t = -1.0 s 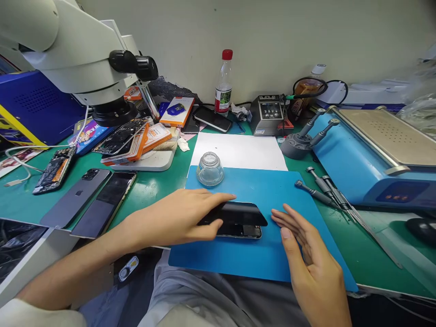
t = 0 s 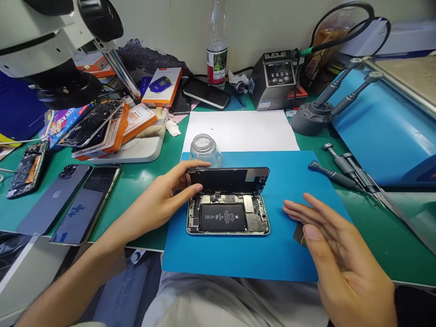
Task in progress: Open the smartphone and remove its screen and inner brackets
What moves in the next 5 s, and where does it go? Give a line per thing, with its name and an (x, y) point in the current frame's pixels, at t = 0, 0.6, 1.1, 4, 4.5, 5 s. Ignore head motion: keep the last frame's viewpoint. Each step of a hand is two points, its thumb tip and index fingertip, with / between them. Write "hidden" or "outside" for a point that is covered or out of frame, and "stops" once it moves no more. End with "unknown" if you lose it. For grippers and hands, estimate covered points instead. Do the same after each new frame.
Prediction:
black smartphone: (228, 203) (228, 201) (225, 199) (222, 206) (220, 200) (219, 200)
left hand: (202, 181)/(207, 164) (200, 184)/(199, 165) (192, 185)/(192, 159) unknown
right hand: (305, 225)/(304, 194) (292, 228)/(305, 194) (259, 230)/(277, 190) (252, 169)/(263, 174) (255, 169)/(253, 177) (247, 175)/(248, 177)

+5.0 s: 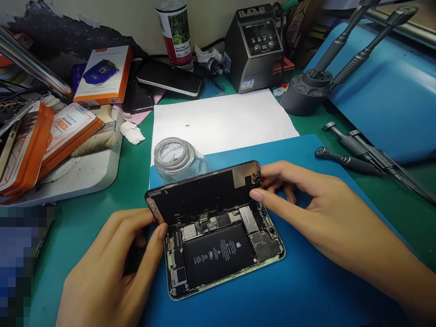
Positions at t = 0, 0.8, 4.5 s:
right hand: (248, 187)/(247, 185) (273, 165)/(252, 162) (247, 253)/(247, 229)

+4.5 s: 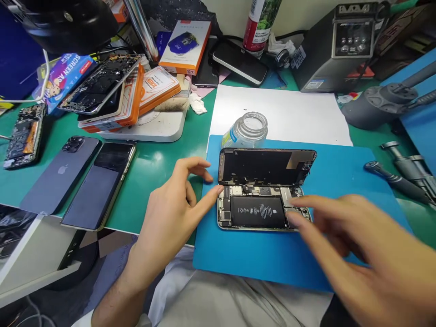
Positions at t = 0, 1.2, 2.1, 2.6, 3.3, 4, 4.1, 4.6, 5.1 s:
black smartphone: (264, 193) (256, 185) (258, 186) (258, 187) (257, 188) (258, 187) (259, 188) (259, 188) (258, 192)
left hand: (213, 185)/(207, 166) (219, 176)/(217, 183) stops
right hand: (296, 215)/(295, 202) (259, 195)/(256, 194) (261, 188)/(259, 192) (268, 187)/(261, 196) (265, 194)/(267, 195) (256, 189)/(254, 197) (256, 190)/(253, 194) (260, 191)/(254, 198) (318, 188)/(332, 189)

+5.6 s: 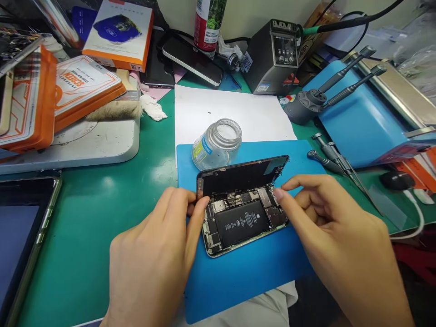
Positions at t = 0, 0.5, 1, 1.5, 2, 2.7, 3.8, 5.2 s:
black smartphone: (243, 206) (249, 208) (257, 210) (268, 213) (268, 213) (248, 198) (254, 208) (259, 208)
gray precision screwdriver: (328, 164) (328, 164) (371, 153) (372, 164) (408, 185) (305, 171) (308, 180) (346, 179)
right hand: (286, 188)/(289, 193) (353, 171)/(342, 164) (348, 158)/(368, 149) (346, 167)/(400, 131) (348, 182)/outside (277, 181)/(311, 143) (268, 189)/(330, 159) (298, 186)/(381, 136)

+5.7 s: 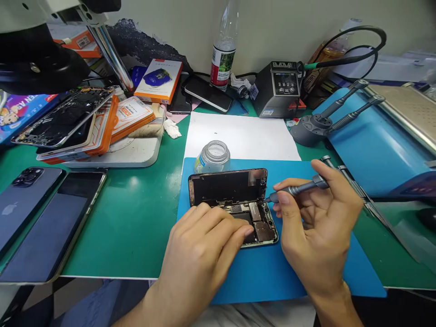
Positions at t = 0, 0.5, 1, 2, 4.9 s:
gray precision screwdriver: (296, 190) (292, 187) (292, 199) (288, 203) (281, 210)
left hand: (243, 224)/(245, 234) (230, 218)/(226, 250) (226, 214)/(234, 229) (224, 211)/(229, 234) unknown
right hand: (273, 196)/(316, 159) (271, 193)/(302, 157) (270, 205)/(306, 163) (265, 206)/(292, 171) (256, 210)/(283, 190)

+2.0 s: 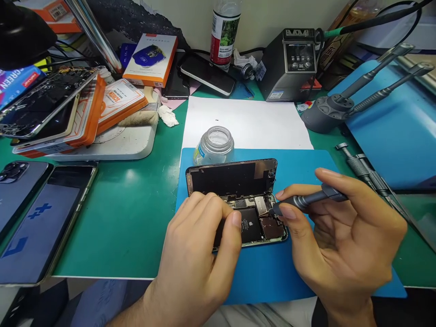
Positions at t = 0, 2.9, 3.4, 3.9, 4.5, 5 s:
gray precision screwdriver: (307, 200) (297, 209) (300, 207) (304, 206) (334, 211) (315, 199)
right hand: (276, 202)/(317, 162) (264, 206)/(306, 186) (266, 212)/(307, 181) (281, 210)/(327, 169) (301, 205)/(376, 163) (287, 198)/(329, 159)

